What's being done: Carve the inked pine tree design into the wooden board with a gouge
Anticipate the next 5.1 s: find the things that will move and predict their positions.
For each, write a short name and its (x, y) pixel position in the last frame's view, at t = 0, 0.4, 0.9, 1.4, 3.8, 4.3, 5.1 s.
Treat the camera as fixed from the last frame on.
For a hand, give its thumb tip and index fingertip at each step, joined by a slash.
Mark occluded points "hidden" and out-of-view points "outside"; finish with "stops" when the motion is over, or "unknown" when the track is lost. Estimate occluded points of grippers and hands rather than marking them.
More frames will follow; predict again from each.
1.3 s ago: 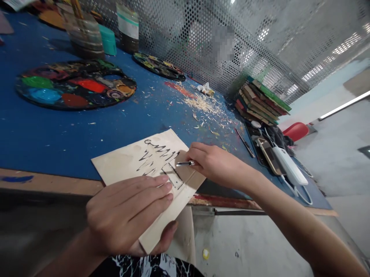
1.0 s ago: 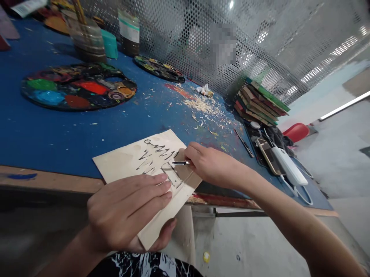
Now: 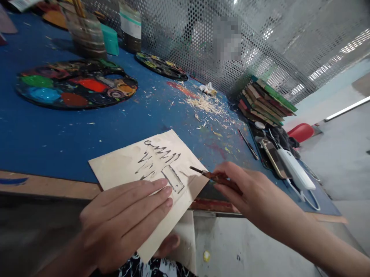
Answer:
wooden board with inked pine tree: (150, 183) (150, 182) (150, 181) (148, 182) hidden hidden (143, 180)
wooden-handled carving gouge: (217, 178) (213, 184) (210, 189) (200, 181) (208, 189) (207, 187) (194, 184)
right hand: (216, 184)/(212, 181) (224, 197)/(206, 192) (224, 206)/(200, 187) (210, 206)/(196, 182) (225, 219)/(202, 191) (220, 204)/(201, 186) (204, 206)/(191, 182)

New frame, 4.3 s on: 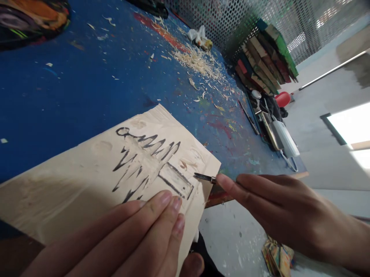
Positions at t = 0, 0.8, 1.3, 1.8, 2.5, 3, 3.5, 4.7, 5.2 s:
wooden-handled carving gouge: (224, 183) (210, 183) (231, 186) (221, 185) (226, 187) (217, 184) (215, 184) (226, 188) (225, 183)
right hand: (246, 203)/(217, 182) (229, 213)/(203, 180) (257, 210)/(223, 187) (242, 211)/(217, 185) (258, 216)/(225, 188) (238, 214)/(215, 183) (227, 213)/(209, 180) (254, 231)/(226, 191) (251, 219)/(223, 183)

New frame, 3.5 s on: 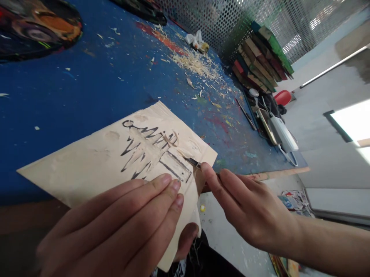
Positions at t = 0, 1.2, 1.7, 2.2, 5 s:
wooden-handled carving gouge: (209, 170) (219, 172) (218, 168) (217, 165) (204, 167)
right hand: (221, 195)/(204, 166) (241, 204)/(219, 175) (240, 196)/(217, 168) (236, 182)/(216, 164) (220, 189)/(197, 166)

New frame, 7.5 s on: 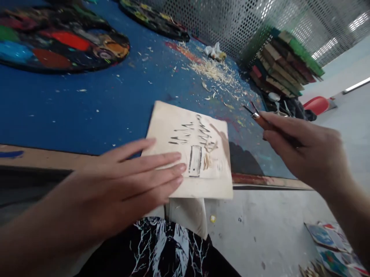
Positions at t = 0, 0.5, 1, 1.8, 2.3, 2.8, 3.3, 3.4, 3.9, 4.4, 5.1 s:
wooden board with inked pine tree: (188, 152) (193, 157) (186, 131) (192, 135) stops
wooden-handled carving gouge: (267, 125) (240, 141) (245, 135) (233, 140) (221, 137) (215, 134) (219, 141) (219, 136) stops
left hand: (161, 186)/(181, 178) (236, 269)/(238, 247) (222, 196)/(222, 173) (217, 178)/(218, 155) (221, 180)/(226, 161) (227, 175)/(225, 164) (235, 180)/(225, 163) (237, 180)/(226, 162) (233, 180)/(225, 160) (237, 182)/(226, 159) (238, 178)/(227, 161)
right hand: (270, 134)/(257, 117) (237, 146)/(227, 132) (245, 142)/(235, 130) (237, 148)/(220, 141) (232, 140)/(220, 153) (223, 140)/(210, 150) (229, 150)/(212, 146) (229, 143)/(213, 141) (223, 148)/(212, 145) (230, 143)/(213, 145) (230, 142)/(213, 148)

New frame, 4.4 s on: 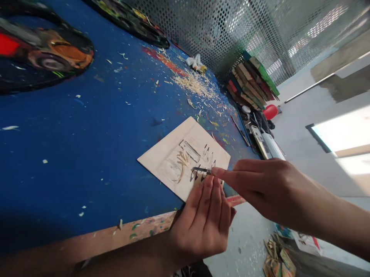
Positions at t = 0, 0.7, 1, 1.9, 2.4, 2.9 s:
wooden board with inked pine tree: (185, 161) (185, 160) (184, 159) (206, 178) (239, 121) (224, 70)
wooden-handled carving gouge: (220, 173) (218, 173) (212, 177) (227, 113) (268, 102) (257, 100)
left hand: (235, 211)/(223, 190) (236, 209)/(224, 192) (234, 210)/(224, 190) (201, 243)/(209, 202) (223, 155)/(256, 139) (240, 43)/(228, 38)
right hand: (231, 181)/(212, 180) (233, 183)/(212, 184) (221, 196)/(203, 176) (222, 115)/(218, 125) (267, 94)/(261, 103) (253, 94)/(246, 96)

